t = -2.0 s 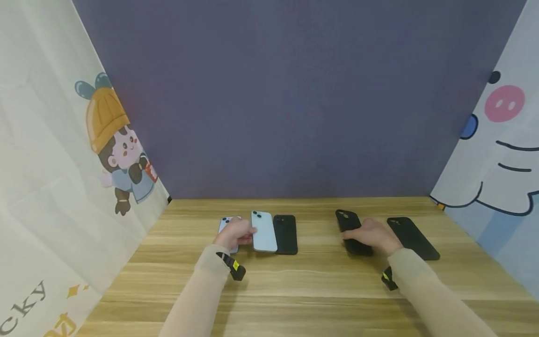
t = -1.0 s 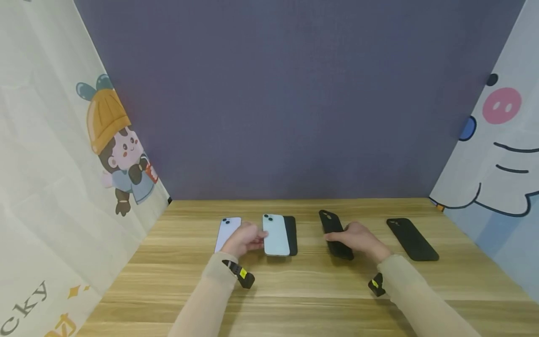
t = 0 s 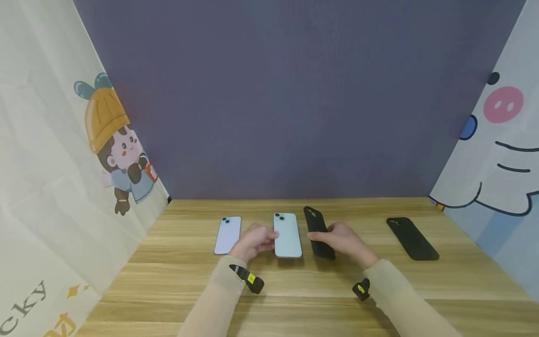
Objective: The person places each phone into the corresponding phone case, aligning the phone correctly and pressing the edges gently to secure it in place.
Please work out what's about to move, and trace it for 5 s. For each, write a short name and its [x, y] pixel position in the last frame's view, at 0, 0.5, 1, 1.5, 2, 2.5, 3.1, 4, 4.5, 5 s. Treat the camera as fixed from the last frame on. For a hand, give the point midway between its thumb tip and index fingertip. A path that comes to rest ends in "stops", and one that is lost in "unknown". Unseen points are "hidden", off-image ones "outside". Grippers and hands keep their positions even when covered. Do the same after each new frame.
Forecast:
black phone case: [319, 232] [312, 232] [308, 233] [305, 234] [305, 234] [303, 236] [302, 236] [302, 238] stops
left hand: [282, 238] [285, 236] [288, 237] [292, 239] [294, 239] [293, 238] [293, 238] [296, 240] [295, 239] [291, 238]
right hand: [320, 238] [312, 239] [308, 240] [305, 240] [305, 241] [313, 238] [311, 239] stops

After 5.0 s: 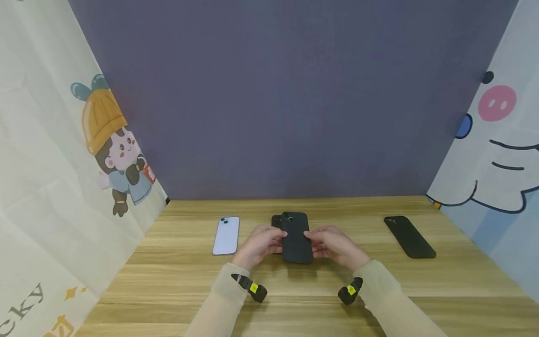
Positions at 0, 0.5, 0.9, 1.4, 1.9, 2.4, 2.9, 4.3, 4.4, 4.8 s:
black phone case: [296, 238] [296, 239] [299, 244] [300, 249] [301, 251] [301, 253] [302, 252] [301, 235] stops
left hand: [289, 238] [289, 240] [292, 244] [294, 247] [296, 250] [296, 250] [297, 249] [279, 231] stops
right hand: [307, 239] [308, 235] [312, 227] [314, 230] [316, 233] [310, 231] [309, 228] [322, 224] stops

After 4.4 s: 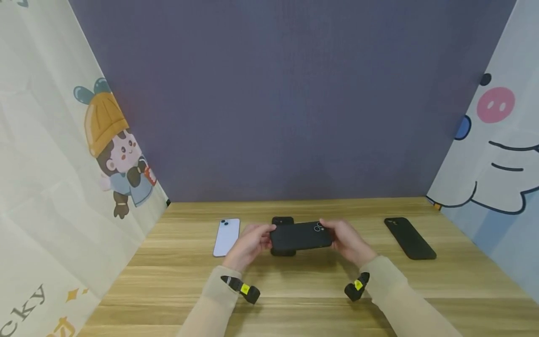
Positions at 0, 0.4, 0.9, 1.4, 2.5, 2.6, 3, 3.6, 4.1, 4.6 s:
black phone case: [302, 236] [302, 234] [301, 233] [305, 229] [295, 223] [295, 223] [296, 226] [296, 239] [293, 248] [283, 244]
left hand: [279, 231] [279, 230] [277, 229] [281, 241] [274, 234] [274, 234] [274, 233] [296, 241] [293, 256] [284, 251]
right hand: [322, 225] [323, 223] [322, 222] [327, 220] [322, 231] [322, 231] [324, 231] [320, 233] [313, 236] [322, 234]

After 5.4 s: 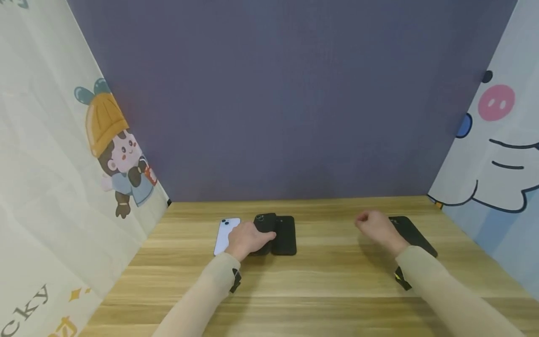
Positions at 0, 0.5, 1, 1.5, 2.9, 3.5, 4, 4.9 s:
left hand: [268, 242] [260, 238] [262, 239] [264, 241] [236, 232] [233, 240] [231, 238] [222, 237]
right hand: [360, 223] [385, 221] [402, 231] unknown

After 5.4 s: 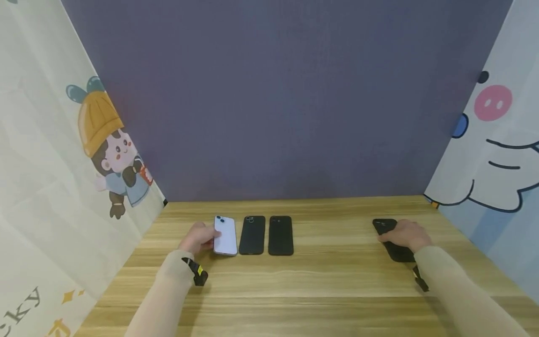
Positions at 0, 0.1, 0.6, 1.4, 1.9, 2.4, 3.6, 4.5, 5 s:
lavender phone: [225, 235] [225, 235] [228, 234] [235, 230] [244, 230] [258, 230] [277, 234] [285, 236] [284, 236]
black phone case: [394, 240] [391, 240] [378, 240] [363, 240] [353, 237] [339, 234] [315, 234] [304, 235] [299, 235]
left hand: [216, 235] [217, 234] [220, 233] [230, 231] [238, 231] [253, 231] [271, 235] [279, 236] [284, 236]
right hand: [392, 237] [389, 237] [377, 237] [362, 240] [353, 240] [339, 238] [314, 234] [303, 234] [299, 233]

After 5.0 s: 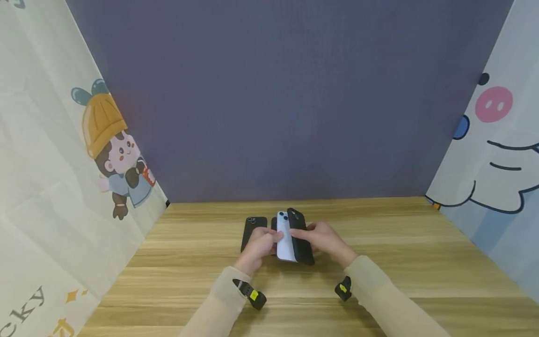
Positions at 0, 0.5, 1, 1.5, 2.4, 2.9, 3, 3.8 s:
black phone case: [301, 236] [301, 236] [299, 237] [295, 236] [295, 238] [294, 239] [294, 239] [294, 246]
right hand: [301, 234] [301, 232] [305, 235] [305, 239] [306, 240] [304, 242] [304, 242] [313, 228]

